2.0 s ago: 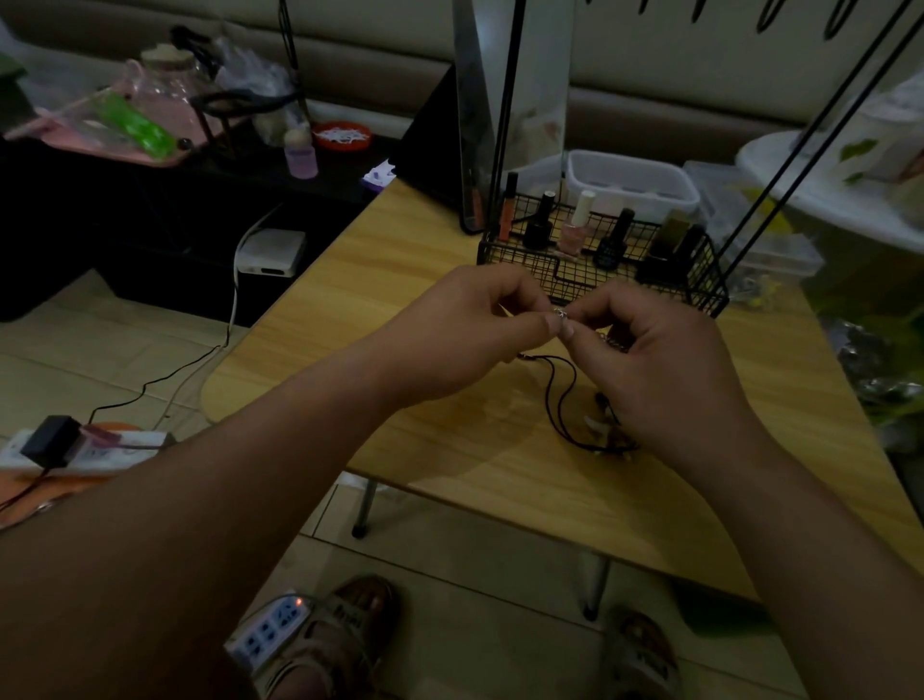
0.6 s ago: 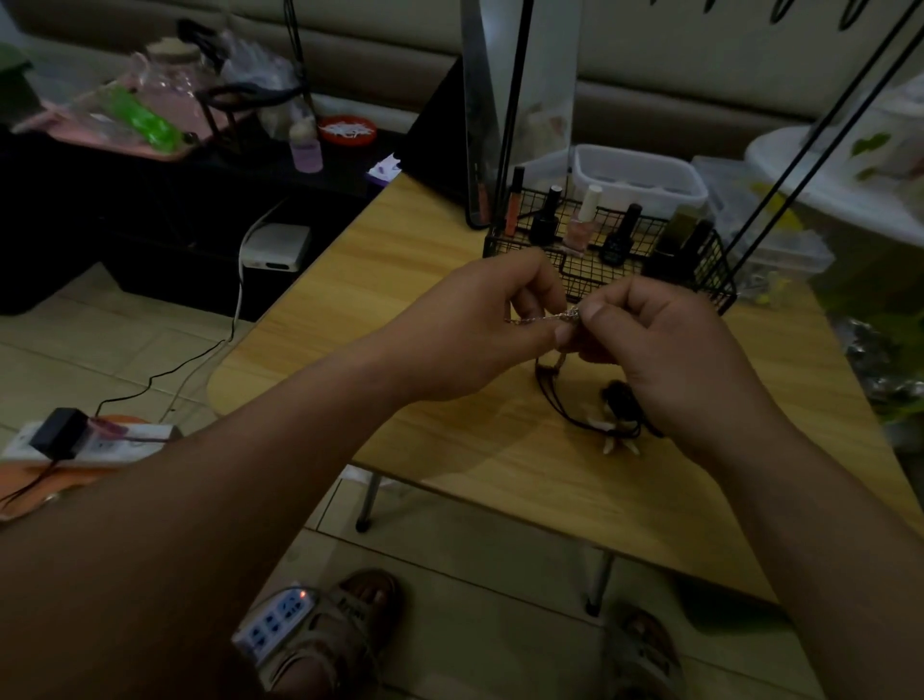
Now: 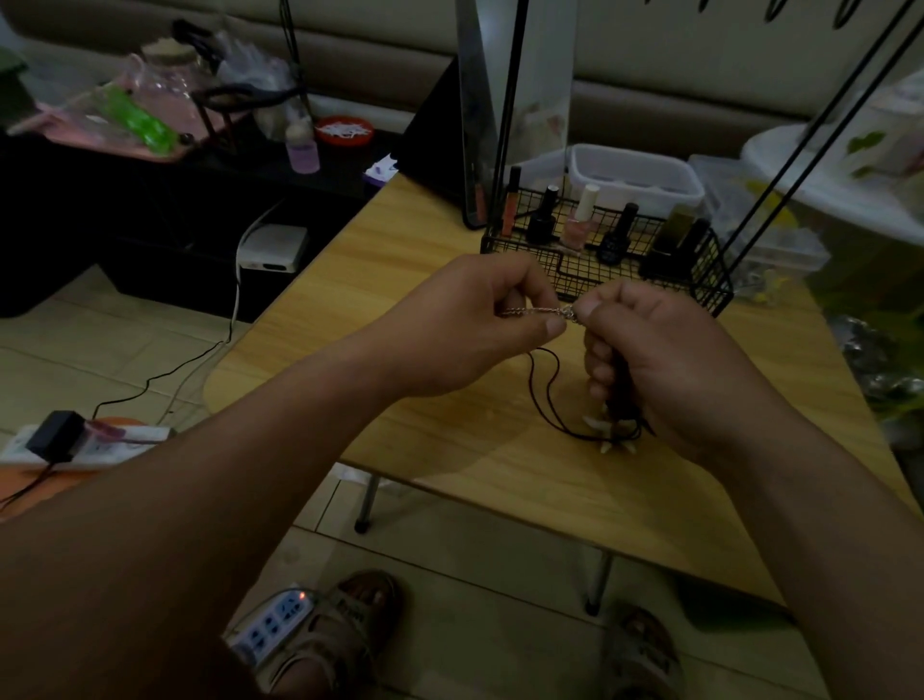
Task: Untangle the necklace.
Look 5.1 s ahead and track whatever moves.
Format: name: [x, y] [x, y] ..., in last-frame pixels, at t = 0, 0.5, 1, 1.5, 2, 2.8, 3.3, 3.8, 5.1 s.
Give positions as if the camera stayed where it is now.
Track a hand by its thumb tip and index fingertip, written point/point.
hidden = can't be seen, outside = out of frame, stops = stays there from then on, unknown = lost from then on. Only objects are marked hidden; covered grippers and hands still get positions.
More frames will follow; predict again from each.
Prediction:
left hand: [554, 325]/[546, 323] [536, 302]/[542, 313] [553, 330]/[550, 326] [547, 320]/[545, 327] [550, 324]/[549, 322] [555, 323]/[550, 321] [544, 310]/[546, 316] [523, 298]/[529, 319] [524, 300]/[528, 293]
right hand: [581, 307]/[574, 324] [572, 302]/[564, 319] [576, 313]/[563, 336] [565, 327]/[564, 327] [572, 316]/[562, 341] [571, 315]/[572, 322] [574, 309]/[568, 319] [562, 313]/[549, 319] [538, 323]/[543, 317]

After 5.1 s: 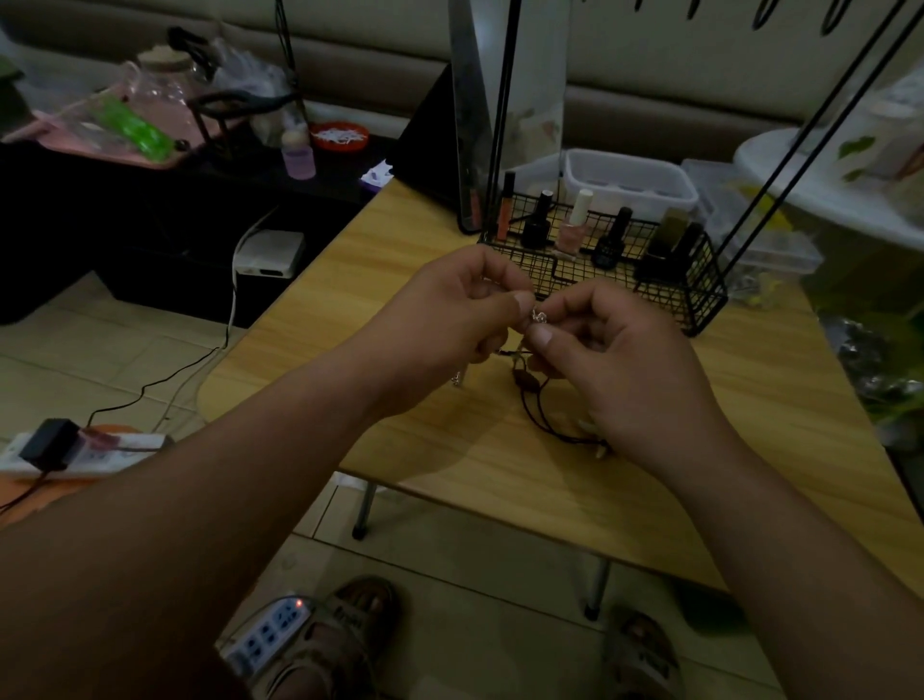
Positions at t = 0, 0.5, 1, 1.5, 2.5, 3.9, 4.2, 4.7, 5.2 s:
silver chain necklace with dark red pendant: [537, 319] [538, 316] [539, 319] [528, 342] [533, 331] [531, 343] [530, 342] [529, 338] [527, 331]
left hand: [519, 305]/[523, 298] [527, 323]/[520, 327] [525, 312]/[523, 324] [517, 323]/[513, 332] [522, 309]/[519, 325] [525, 336]/[514, 334] [523, 331]/[514, 333] [521, 330]/[516, 334] [513, 321]/[507, 328]

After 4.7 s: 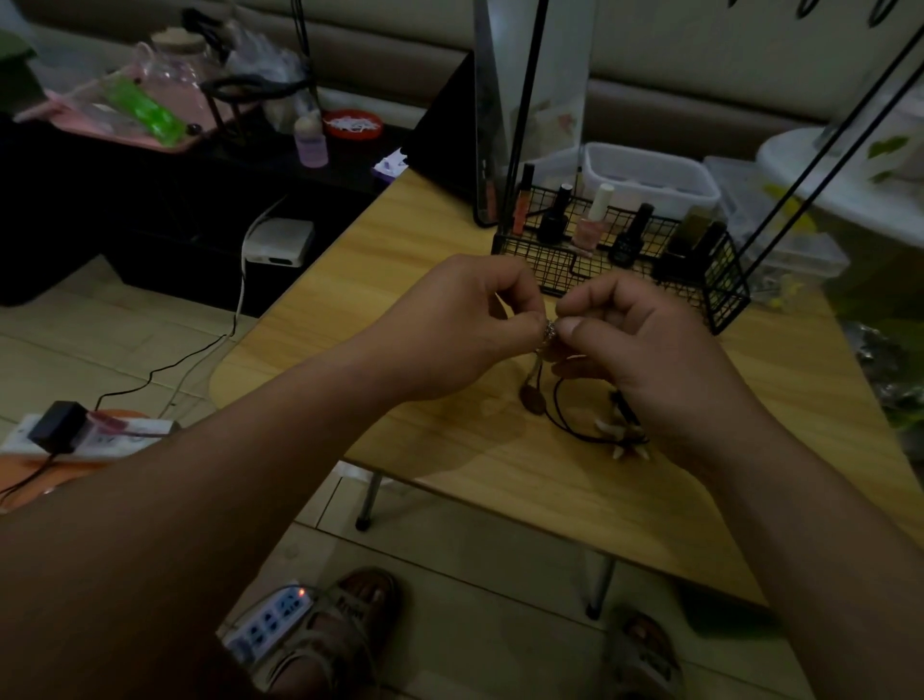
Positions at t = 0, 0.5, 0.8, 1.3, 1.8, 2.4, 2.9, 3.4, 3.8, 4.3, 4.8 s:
silver chain necklace with dark red pendant: [549, 335] [548, 327] [550, 331] [547, 323] [557, 293] [558, 299] [562, 295] [557, 298] [558, 309] [544, 315] [560, 314]
left hand: [541, 326]/[536, 330] [534, 316]/[526, 324] [528, 322]/[526, 326] [541, 311]/[534, 305] [553, 308]/[562, 325] [546, 304]/[542, 312] [531, 290]/[536, 317] [535, 286]/[534, 316] [539, 304]/[541, 318] [534, 292]/[529, 324] [549, 309]/[544, 330]
right hand: [559, 325]/[560, 316] [557, 323]/[559, 306] [559, 336]/[542, 323] [559, 320]/[545, 332] [600, 283]/[576, 285] [565, 310]/[566, 306] [580, 305]/[572, 297] [568, 302]/[570, 303] [566, 315]/[573, 315] [572, 304]/[565, 319] [576, 316]/[570, 318]

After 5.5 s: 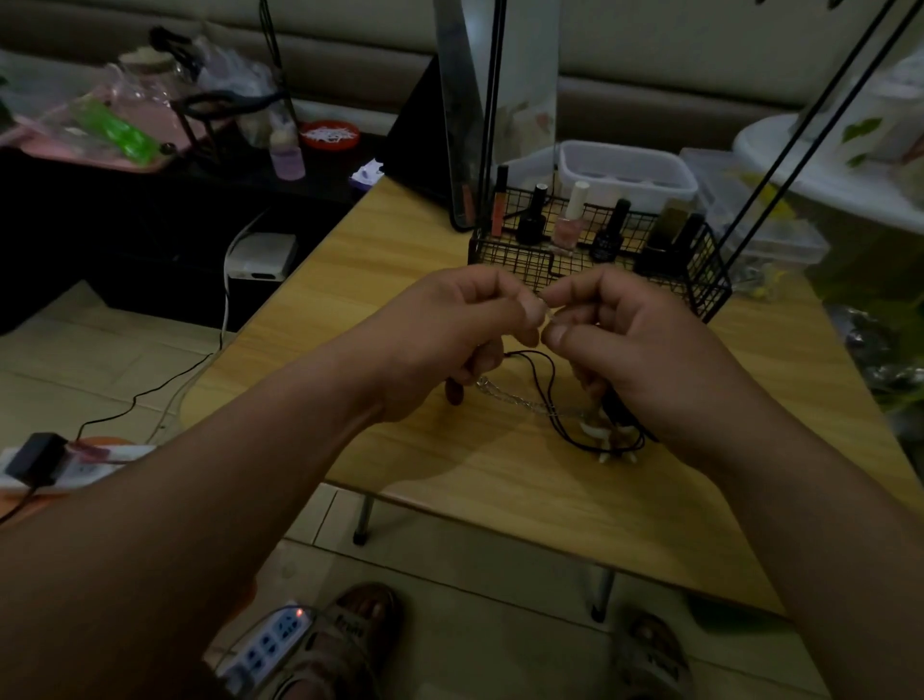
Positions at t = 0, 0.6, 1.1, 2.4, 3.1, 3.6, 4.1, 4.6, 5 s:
silver chain necklace with dark red pendant: [543, 320] [536, 314] [544, 311] [555, 329] [540, 339] [538, 346] [548, 347] [545, 340] [542, 333]
left hand: [527, 312]/[530, 324] [538, 332]/[522, 327] [525, 311]/[526, 336] [535, 348]/[537, 312] [519, 329]/[521, 340] [528, 347]/[521, 337] [540, 351]/[538, 349] [530, 333]/[537, 332] [524, 325]/[515, 329]
right hand: [548, 328]/[542, 300] [545, 314]/[547, 316] [566, 306]/[557, 308] [573, 318]/[569, 330] [552, 344]/[557, 348] [542, 342]/[546, 347] [557, 345]/[560, 349] [555, 336]/[563, 341] [552, 334]/[554, 336]

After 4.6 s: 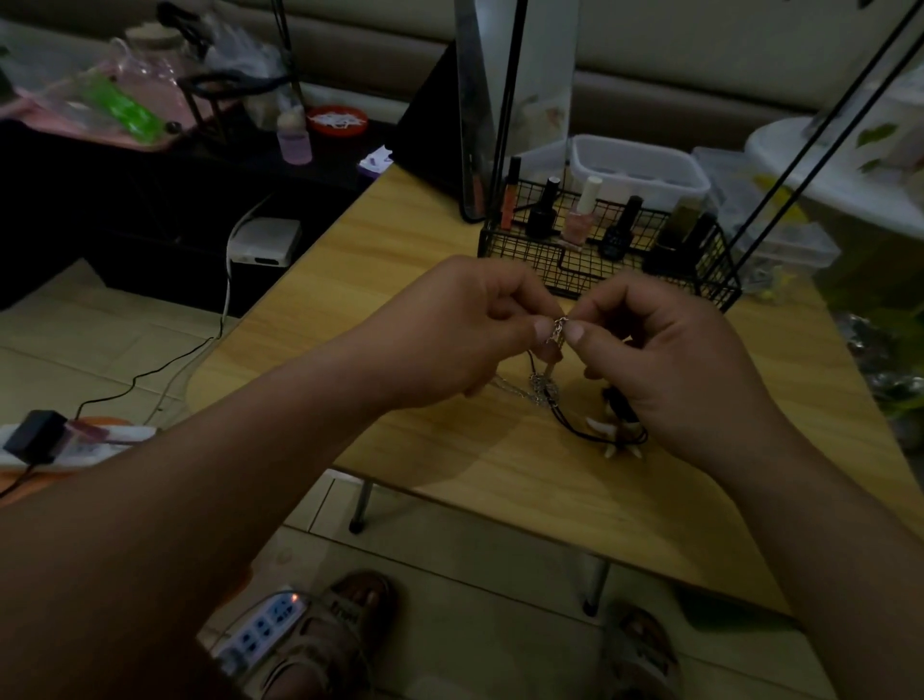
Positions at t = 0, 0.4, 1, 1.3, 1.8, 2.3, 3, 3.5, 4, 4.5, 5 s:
silver chain necklace with dark red pendant: [557, 333] [555, 326] [556, 328] [561, 329] [546, 334] [533, 325] [541, 327] [540, 345] [557, 335] [552, 334] [544, 329]
left hand: [543, 325]/[549, 325] [537, 317]/[527, 321] [546, 338]/[545, 335] [542, 321]/[540, 326] [542, 312]/[537, 314] [533, 312]/[527, 314] [533, 314]/[527, 316] [541, 325]/[541, 333] [537, 335]/[546, 324] [541, 346]/[539, 345] [537, 332]/[535, 330]
right hand: [568, 330]/[576, 334] [565, 327]/[567, 329] [563, 337]/[574, 342] [575, 333]/[587, 333] [561, 336]/[561, 323] [587, 310]/[580, 320] [568, 318]/[570, 326] [561, 330]/[567, 336] [573, 330]/[583, 335] [563, 347]/[569, 315] [565, 335]/[560, 317]

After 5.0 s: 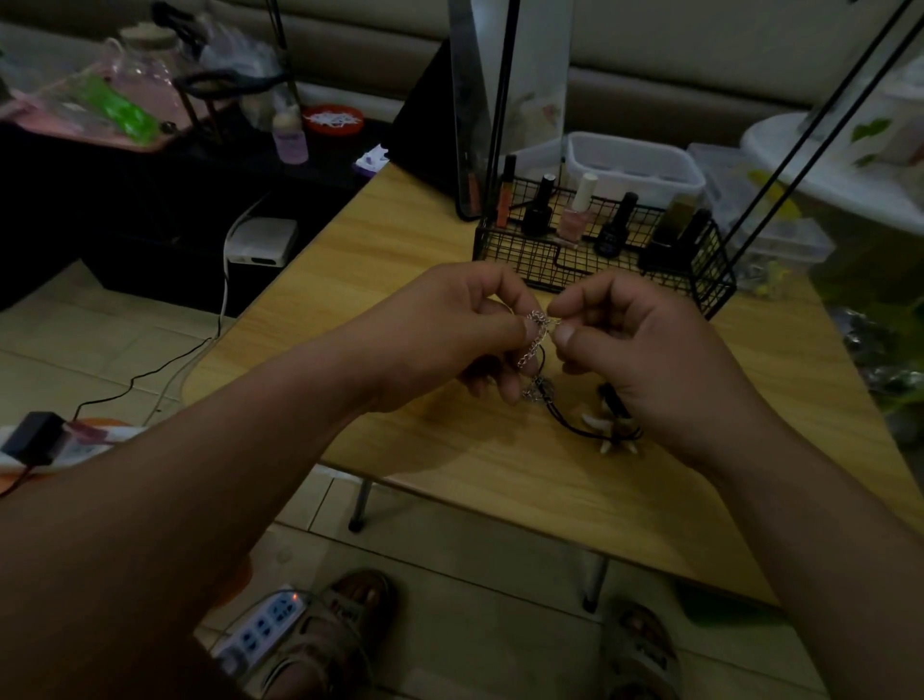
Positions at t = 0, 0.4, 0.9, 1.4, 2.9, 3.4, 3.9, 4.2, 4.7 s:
silver chain necklace with dark red pendant: [539, 326] [540, 327] [537, 307] [538, 300] [535, 354] [559, 341] [568, 334] [548, 330] [552, 330]
left hand: [531, 329]/[529, 326] [535, 332]/[529, 331] [533, 314]/[523, 306] [533, 305]/[534, 300] [533, 356]/[527, 351] [529, 350]/[527, 352] [536, 333]/[537, 311] [555, 335]/[542, 344] [535, 336]/[529, 349]
right hand: [559, 332]/[554, 314] [552, 333]/[554, 323] [546, 326]/[548, 324] [557, 309]/[557, 322] [550, 349]/[550, 359] [575, 328]/[566, 342] [577, 329]/[590, 310] [573, 320]/[586, 299] [591, 307]/[589, 293]

